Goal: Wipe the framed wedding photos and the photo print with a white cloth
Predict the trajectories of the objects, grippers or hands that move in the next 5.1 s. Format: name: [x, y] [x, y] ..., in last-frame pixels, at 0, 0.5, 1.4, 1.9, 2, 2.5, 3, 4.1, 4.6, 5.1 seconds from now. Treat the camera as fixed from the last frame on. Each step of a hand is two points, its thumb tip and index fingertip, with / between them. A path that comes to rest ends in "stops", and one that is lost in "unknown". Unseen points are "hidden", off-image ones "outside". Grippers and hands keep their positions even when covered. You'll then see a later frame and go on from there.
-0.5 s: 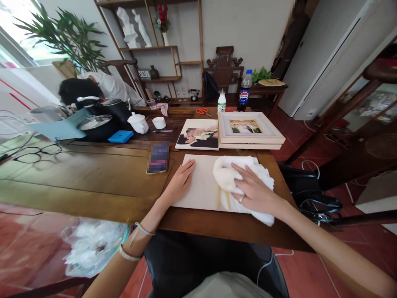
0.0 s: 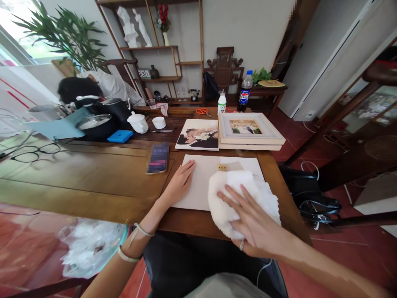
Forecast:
white cloth: [242, 203] [233, 174] [225, 188] [222, 168] [214, 176] [216, 178] [229, 176] [259, 194] [252, 171] [261, 207]
right hand: [235, 230]/[231, 225] [224, 191]/[217, 185] [217, 218]/[213, 213] [207, 183]/[203, 176] [201, 200]/[199, 191] [199, 200]/[196, 190] [218, 187]/[215, 184] [254, 199]/[248, 195] [242, 175]/[241, 171] [267, 217]/[264, 222]

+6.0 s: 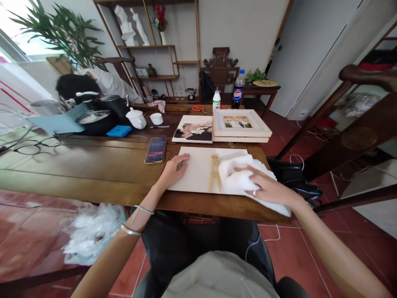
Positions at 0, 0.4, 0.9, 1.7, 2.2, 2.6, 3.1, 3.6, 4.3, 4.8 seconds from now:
white cloth: [247, 178] [244, 172] [240, 160] [242, 158] [243, 181] [234, 156] [223, 170] [216, 170] [212, 158] [212, 162]
right hand: [248, 189]/[249, 191] [245, 190]/[237, 190] [238, 169]/[233, 166] [234, 167]/[230, 164] [239, 202]/[235, 203] [220, 164]/[215, 159] [224, 191]/[212, 187] [203, 195]/[200, 187] [197, 176]/[193, 168] [198, 180]/[194, 173]

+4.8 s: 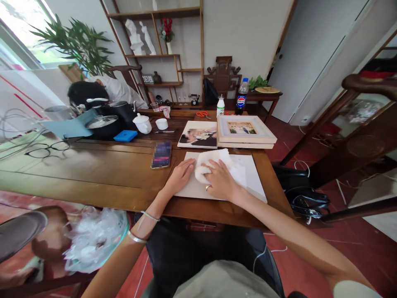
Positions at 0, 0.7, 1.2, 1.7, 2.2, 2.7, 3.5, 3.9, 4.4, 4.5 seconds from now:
white cloth: [218, 169] [247, 162] [254, 198] [241, 162] [261, 168] [207, 158] [214, 161] [217, 187] [223, 185] [225, 200]
right hand: [205, 187]/[200, 179] [243, 171]/[237, 168] [265, 219]/[258, 221] [235, 159]/[233, 162] [254, 162]/[252, 166] [198, 153]/[199, 157] [203, 176]/[200, 173] [218, 209]/[213, 205] [218, 210]/[210, 204] [230, 226]/[216, 222]

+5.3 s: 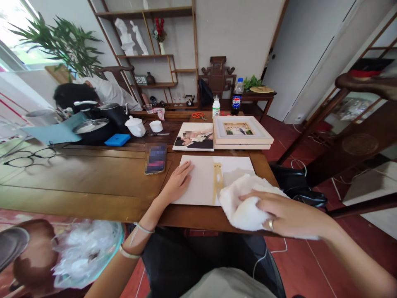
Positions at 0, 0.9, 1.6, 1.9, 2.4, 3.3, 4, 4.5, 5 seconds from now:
white cloth: [254, 203] [256, 201] [229, 174] [231, 177] [227, 193] [215, 185] [214, 181] [193, 181] [250, 184]
left hand: [190, 175]/[195, 166] [190, 176]/[196, 166] [191, 175]/[196, 166] [190, 175]/[196, 165] [190, 175]/[196, 165] [189, 174]/[195, 166] [189, 177]/[193, 169] [155, 189]/[161, 183] [173, 193]/[170, 185]
right hand: [270, 223]/[262, 224] [266, 212]/[261, 209] [226, 195]/[214, 193] [230, 194]/[220, 192] [220, 223]/[210, 213] [208, 214]/[201, 204] [209, 206]/[201, 198] [188, 204]/[182, 201] [236, 206]/[237, 203]

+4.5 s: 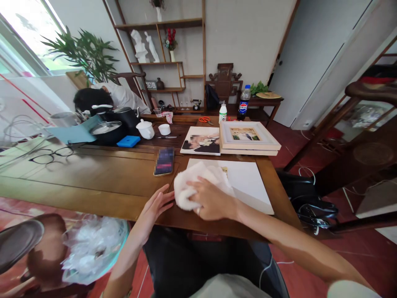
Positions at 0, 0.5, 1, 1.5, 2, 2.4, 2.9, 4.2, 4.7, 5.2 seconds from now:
white cloth: [200, 184] [256, 190] [255, 189] [276, 184] [274, 233] [280, 222] [273, 188] [277, 194] stops
dark wedding photo plaque with white back and gold stand: [223, 185] [224, 184] [223, 183] [227, 171] [236, 164] [222, 183] hidden [195, 197] [198, 162] [205, 143]
light wedding portrait plaque: [202, 141] [202, 141] [202, 141] [202, 141] [202, 141] [202, 141] [202, 141] [208, 132] [211, 106] [225, 107]
left hand: [164, 190]/[169, 185] [181, 195]/[178, 187] [170, 191]/[173, 184] [171, 201]/[177, 178] [214, 221]/[208, 202] [197, 207]/[189, 190] unknown
right hand: [195, 206]/[189, 203] [242, 211]/[243, 208] [243, 211]/[244, 209] [268, 199]/[272, 206] [258, 180]/[258, 169] [264, 203]/[258, 192] [274, 206]/[273, 211] [209, 137]/[201, 131] [225, 115]/[214, 106] [241, 119]/[228, 106]

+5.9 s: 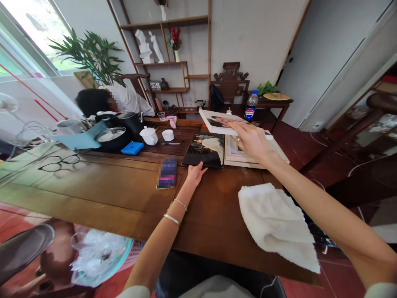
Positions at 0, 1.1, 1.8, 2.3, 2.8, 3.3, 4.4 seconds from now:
dark wedding photo plaque with white back and gold stand: [205, 151] [210, 148] [205, 158] [204, 157] [203, 161] stops
light wedding portrait plaque: [223, 123] [196, 143] [205, 145] stops
left hand: [204, 161]/[197, 163] [208, 164]/[202, 162] [185, 158]/[198, 158] [187, 159]/[197, 158] [187, 158]/[193, 160] [186, 158]/[197, 163] [195, 162]/[201, 167]
right hand: [242, 136]/[229, 125] [195, 153]/[184, 146] [202, 155]/[194, 148] [200, 159]/[194, 153] [265, 147]/[262, 138] [276, 160]/[279, 156] [273, 160]/[276, 156]

